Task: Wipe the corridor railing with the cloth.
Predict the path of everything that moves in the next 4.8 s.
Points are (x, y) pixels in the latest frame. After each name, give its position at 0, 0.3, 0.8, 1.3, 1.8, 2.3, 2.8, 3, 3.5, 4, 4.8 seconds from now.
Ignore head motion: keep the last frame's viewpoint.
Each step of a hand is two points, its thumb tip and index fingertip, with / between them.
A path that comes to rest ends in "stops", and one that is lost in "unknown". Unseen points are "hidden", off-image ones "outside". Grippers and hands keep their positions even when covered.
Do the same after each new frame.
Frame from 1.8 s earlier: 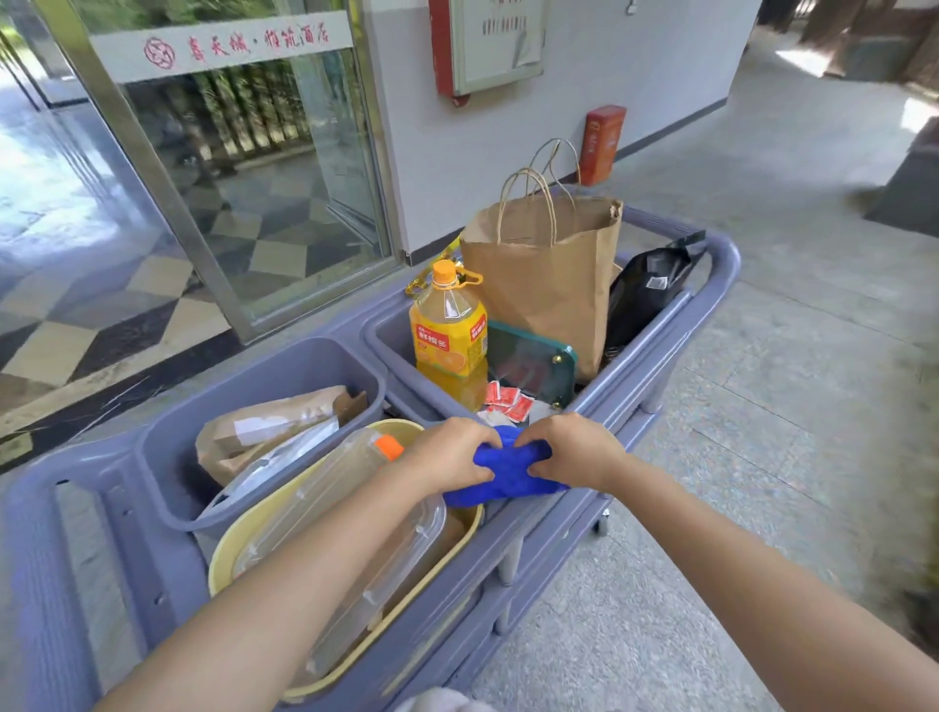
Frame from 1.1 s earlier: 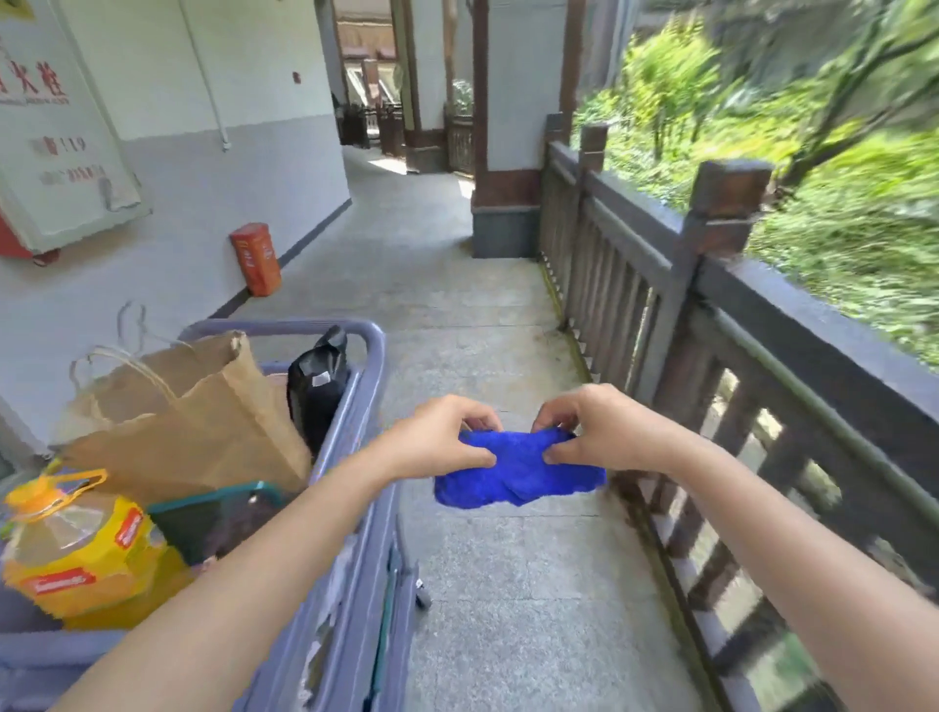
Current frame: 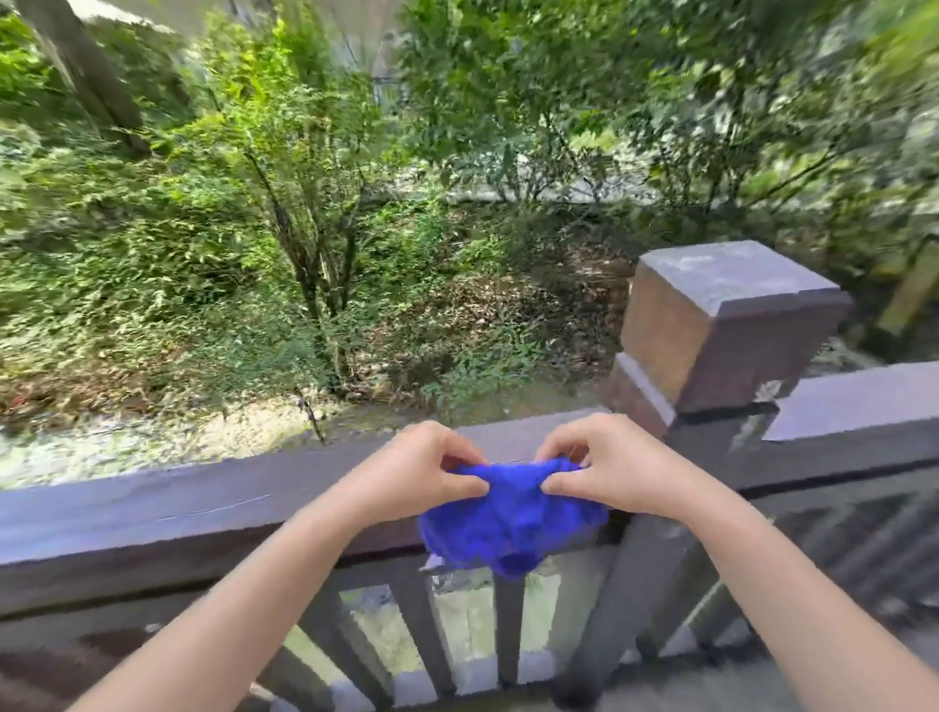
blue cloth: (514, 514) (534, 471) (553, 478) (435, 491) (472, 485) (339, 502) (127, 543) (117, 540) outside outside outside
left hand: (481, 485)/(489, 483) (497, 396)/(515, 394) (549, 455)/(535, 411) (422, 469)/(425, 426) (529, 450)/(517, 413) (370, 480)/(361, 437) (163, 500)/(163, 459) (146, 523)/(173, 473) outside outside outside
right hand: (547, 484)/(537, 482) (570, 390)/(553, 389) (565, 441)/(562, 417) (438, 462)/(453, 426) (529, 448)/(519, 409) (426, 464)/(440, 421) (206, 508)/(227, 454) (194, 504)/(215, 460) (26, 530)/(70, 475) outside outside

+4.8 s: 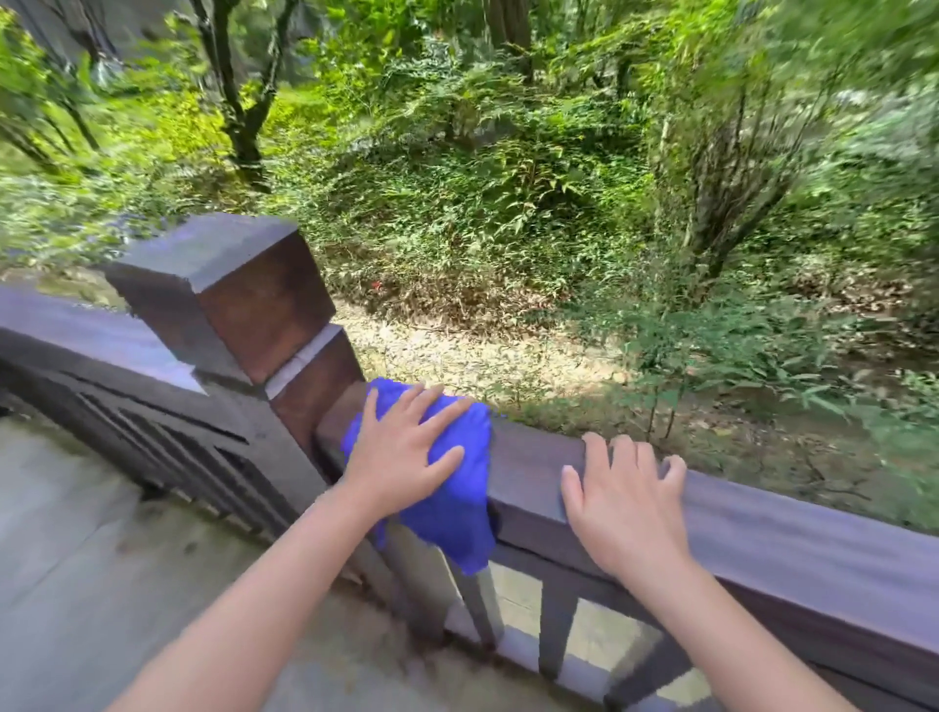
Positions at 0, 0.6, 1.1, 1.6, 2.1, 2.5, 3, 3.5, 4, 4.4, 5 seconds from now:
blue cloth: (430, 470) (466, 481) (554, 521) (541, 517) (407, 693) (156, 680) outside (59, 454) (119, 395) (172, 378) (211, 384)
left hand: (457, 446)/(465, 397) (481, 442)/(443, 399) (529, 536)/(511, 441) (494, 586)/(518, 527) (337, 655)/(355, 630) (57, 689)/(81, 676) outside (18, 411)/(38, 412) (106, 349)/(120, 348) (174, 316)/(187, 318) (210, 363)/(237, 333)
right hand: (574, 468)/(597, 451) (553, 452)/(559, 425) (572, 524)/(542, 444) (589, 533)/(565, 518) (426, 603)/(412, 600) (187, 590)/(178, 597) outside (90, 404)/(79, 404) (155, 360)/(154, 359) (210, 330)/(207, 328) (219, 360)/(253, 334)

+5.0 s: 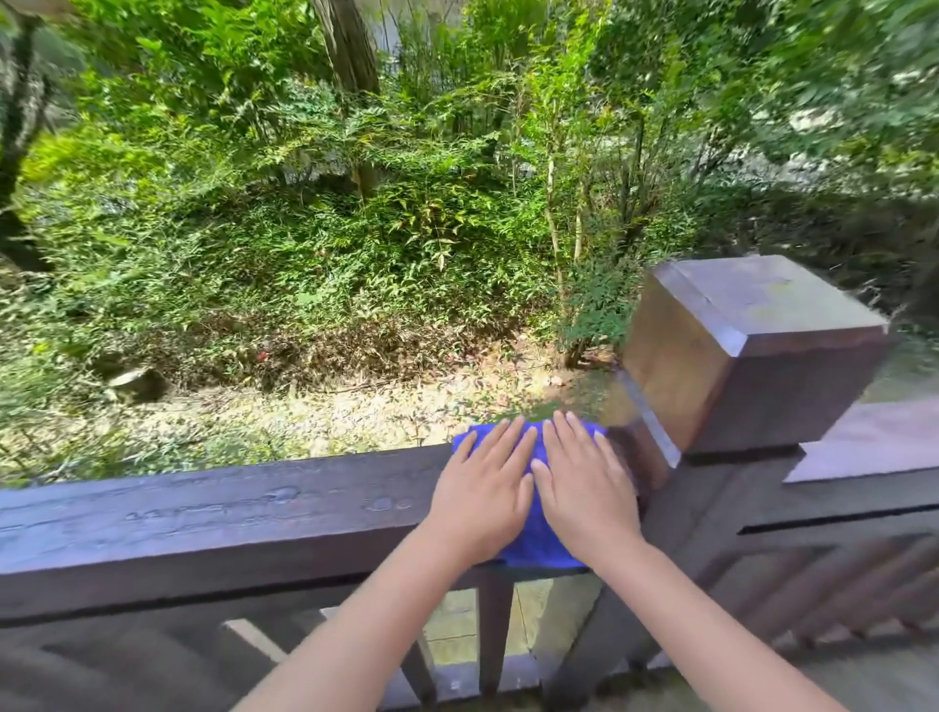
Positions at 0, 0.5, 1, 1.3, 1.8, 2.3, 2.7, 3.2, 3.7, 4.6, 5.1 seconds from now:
blue cloth: (534, 493) (362, 515) (431, 505) (365, 513) (10, 559) outside outside outside outside outside outside
left hand: (528, 466)/(530, 419) (347, 494)/(354, 441) (511, 484)/(492, 428) (427, 483)/(428, 437) (62, 526)/(83, 478) (6, 543)/(25, 488) outside outside outside outside outside
right hand: (535, 458)/(547, 413) (367, 484)/(387, 429) (530, 448)/(535, 409) (455, 466)/(466, 423) (222, 503)/(260, 445) (38, 527)/(79, 468) outside outside outside outside outside

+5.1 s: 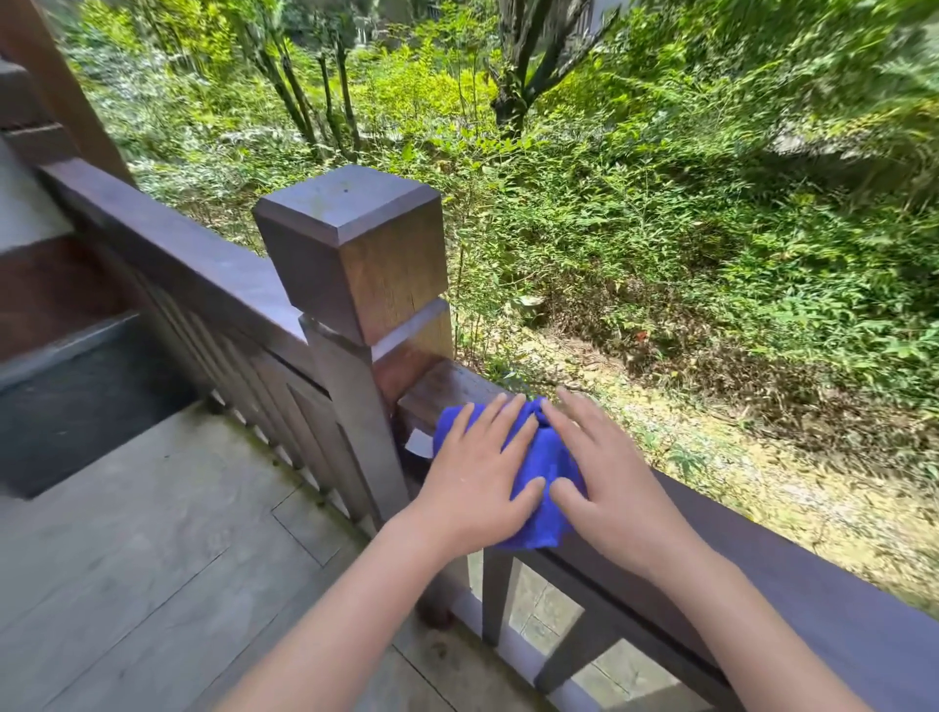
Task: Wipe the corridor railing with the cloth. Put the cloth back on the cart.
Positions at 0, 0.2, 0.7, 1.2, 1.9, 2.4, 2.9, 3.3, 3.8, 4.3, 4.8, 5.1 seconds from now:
blue cloth: (511, 473) (499, 473) (509, 484) (579, 516) outside hidden hidden hidden hidden hidden hidden hidden
left hand: (540, 471)/(535, 405) (497, 498)/(497, 416) (465, 511)/(495, 464) (556, 483)/(576, 458) outside unknown
right hand: (549, 473)/(539, 395) (512, 484)/(501, 414) (535, 493)/(526, 471) (623, 491)/(609, 474) outside unknown

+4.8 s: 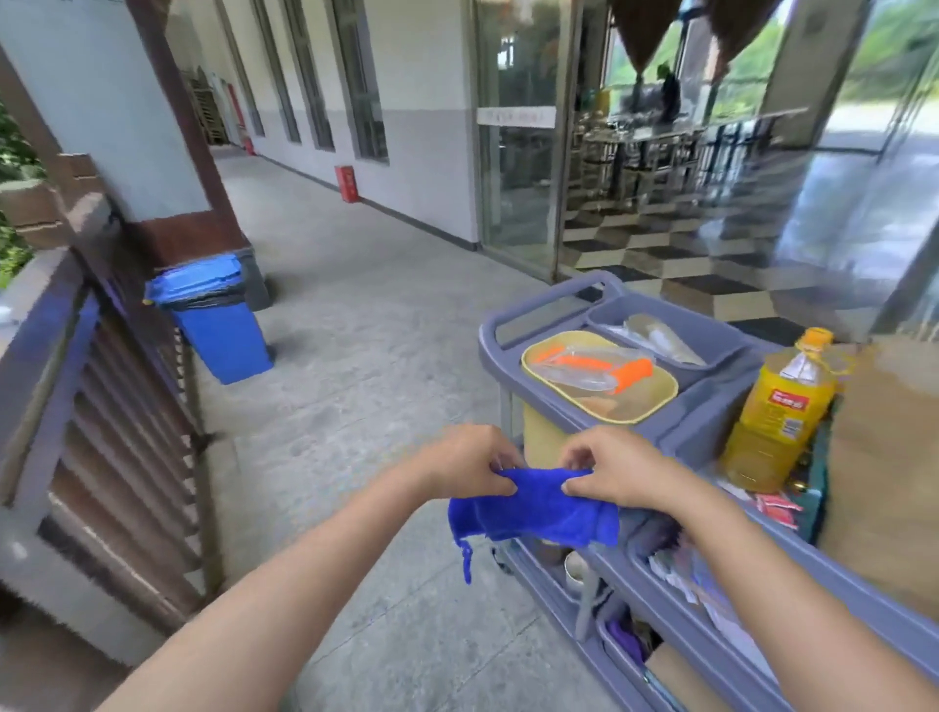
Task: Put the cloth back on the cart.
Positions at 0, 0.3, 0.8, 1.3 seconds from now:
blue cloth: (531, 508) (593, 447) (659, 389) (646, 413)
left hand: (508, 482)/(524, 474) (573, 420)/(584, 421) (654, 366)/(665, 371) (648, 391)/(656, 399)
right hand: (569, 486)/(567, 486) (625, 436)/(625, 432) (693, 386)/(692, 381) (677, 423)/(679, 420)

